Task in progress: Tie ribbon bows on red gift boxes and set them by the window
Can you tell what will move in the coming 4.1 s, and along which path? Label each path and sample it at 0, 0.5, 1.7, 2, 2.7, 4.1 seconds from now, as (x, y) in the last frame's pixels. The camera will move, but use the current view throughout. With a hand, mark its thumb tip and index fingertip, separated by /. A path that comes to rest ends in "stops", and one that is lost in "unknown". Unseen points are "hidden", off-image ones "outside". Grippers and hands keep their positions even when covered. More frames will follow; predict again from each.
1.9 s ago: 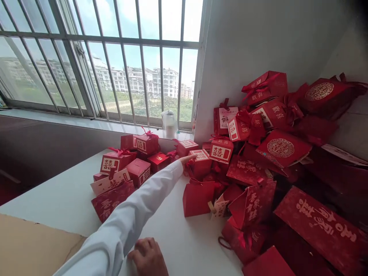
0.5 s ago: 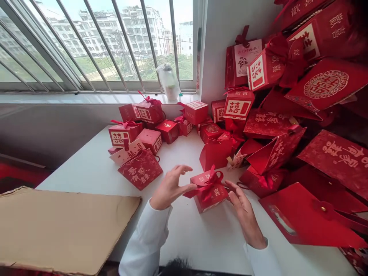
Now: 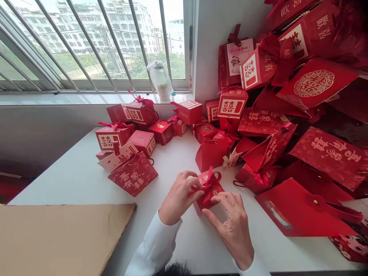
red gift box with ribbon bow: (208, 192) (211, 206) (207, 186) stops
left hand: (202, 191)/(201, 193) (199, 200)/(190, 216) (190, 204)/(200, 208) (203, 179)/(204, 179) (198, 178)/(196, 168) (200, 169)/(193, 181)
right hand: (205, 208)/(210, 206) (219, 186)/(221, 190) (222, 193)/(221, 187) (214, 185)/(216, 196) (221, 198)/(223, 207) (214, 194)/(216, 194)

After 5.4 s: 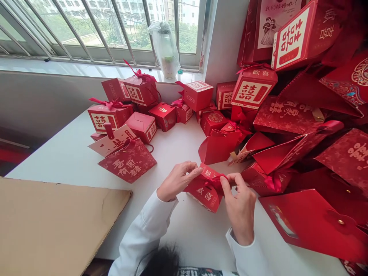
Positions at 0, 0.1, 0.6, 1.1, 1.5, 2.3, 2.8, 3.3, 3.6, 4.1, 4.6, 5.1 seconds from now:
left hand: (203, 167)/(191, 177) (203, 167)/(191, 178) (207, 181)/(195, 166) (198, 188)/(195, 188) (203, 188)/(201, 190) (183, 197)/(193, 205) (193, 193)/(200, 194) (191, 193)/(194, 192) (197, 177)/(199, 169) (208, 165)/(199, 175) (206, 174)/(206, 171) (206, 175)/(208, 173)
right hand: (223, 177)/(224, 184) (225, 179)/(225, 186) (227, 180)/(229, 184) (220, 172)/(220, 174) (216, 173)/(220, 172) (216, 172)/(218, 167) (218, 173)/(218, 165) (220, 170)/(221, 163) (214, 178)/(210, 176) (211, 185)/(210, 189) (215, 187)/(213, 180) (219, 191)/(219, 184)

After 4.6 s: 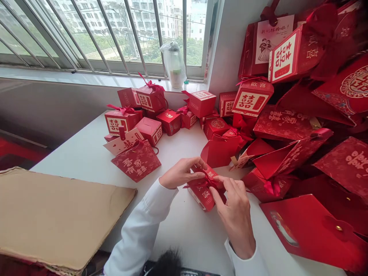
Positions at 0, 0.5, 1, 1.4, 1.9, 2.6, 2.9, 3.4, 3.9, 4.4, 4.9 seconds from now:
left hand: (207, 175)/(207, 172) (206, 176)/(208, 174) (205, 171)/(208, 174) (206, 172)/(208, 174) (207, 170)/(209, 168) (213, 171)/(211, 168) (214, 180)/(210, 181) (218, 190)/(211, 183) (210, 189)/(210, 194) (210, 176)/(212, 171) (208, 171)/(211, 166)
right hand: (214, 187)/(213, 180) (218, 191)/(219, 185) (224, 197)/(231, 189) (216, 206)/(222, 197) (226, 196)/(227, 197) (221, 176)/(224, 166) (219, 175)/(216, 175) (221, 172)/(219, 173) (219, 171)/(215, 176) (222, 187)/(220, 186) (214, 189)/(217, 196)

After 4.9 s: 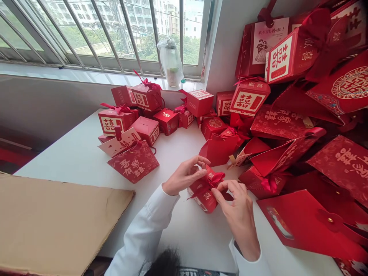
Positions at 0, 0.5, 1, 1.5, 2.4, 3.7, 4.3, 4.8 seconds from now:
left hand: (208, 171)/(211, 166) (199, 181)/(208, 178) (204, 177)/(204, 180) (205, 177)/(205, 181) (198, 169)/(205, 170) (203, 164)/(201, 182) (204, 166)/(199, 182) (205, 167)/(200, 182)
right hand: (214, 188)/(217, 195) (217, 195)/(214, 190) (224, 197)/(213, 192) (236, 211)/(225, 206) (213, 188)/(214, 189) (210, 191)/(217, 201) (224, 180)/(218, 177) (216, 178)/(216, 174)

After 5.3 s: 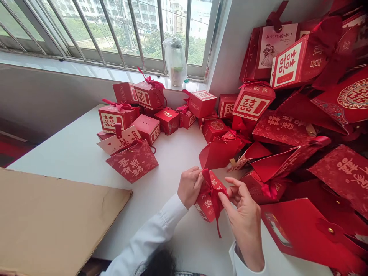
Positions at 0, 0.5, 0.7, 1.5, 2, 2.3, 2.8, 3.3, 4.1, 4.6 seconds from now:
left hand: (205, 170)/(201, 186) (206, 177)/(202, 183) (201, 178)/(196, 178) (205, 188)/(210, 194) (207, 189)/(210, 189) (209, 188)/(212, 190) stops
right hand: (222, 192)/(226, 180) (224, 191)/(231, 180) (224, 190)/(232, 180) (226, 188)/(230, 180) (227, 190)/(228, 180) (225, 189)/(224, 178) (232, 189)/(234, 175) (232, 196)/(223, 191) (229, 196)/(222, 187) (232, 196)/(225, 192)

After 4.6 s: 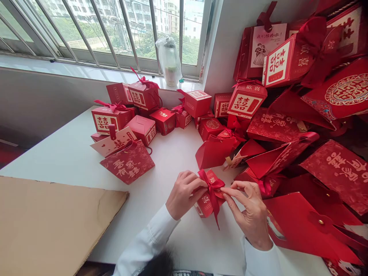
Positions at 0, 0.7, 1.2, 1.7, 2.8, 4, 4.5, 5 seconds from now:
left hand: (206, 186)/(207, 188) (206, 186)/(207, 188) (203, 185)/(207, 189) (200, 187)/(208, 192) (212, 191)/(212, 196) (199, 170)/(201, 178) (198, 170)/(200, 179) (217, 203)/(216, 200)
right hand: (227, 194)/(221, 189) (219, 190)/(213, 186) (219, 187)/(212, 189) (223, 193)/(212, 194) (224, 186)/(228, 193) (223, 195)/(224, 202) (223, 199)/(223, 204) (224, 193)/(227, 198)

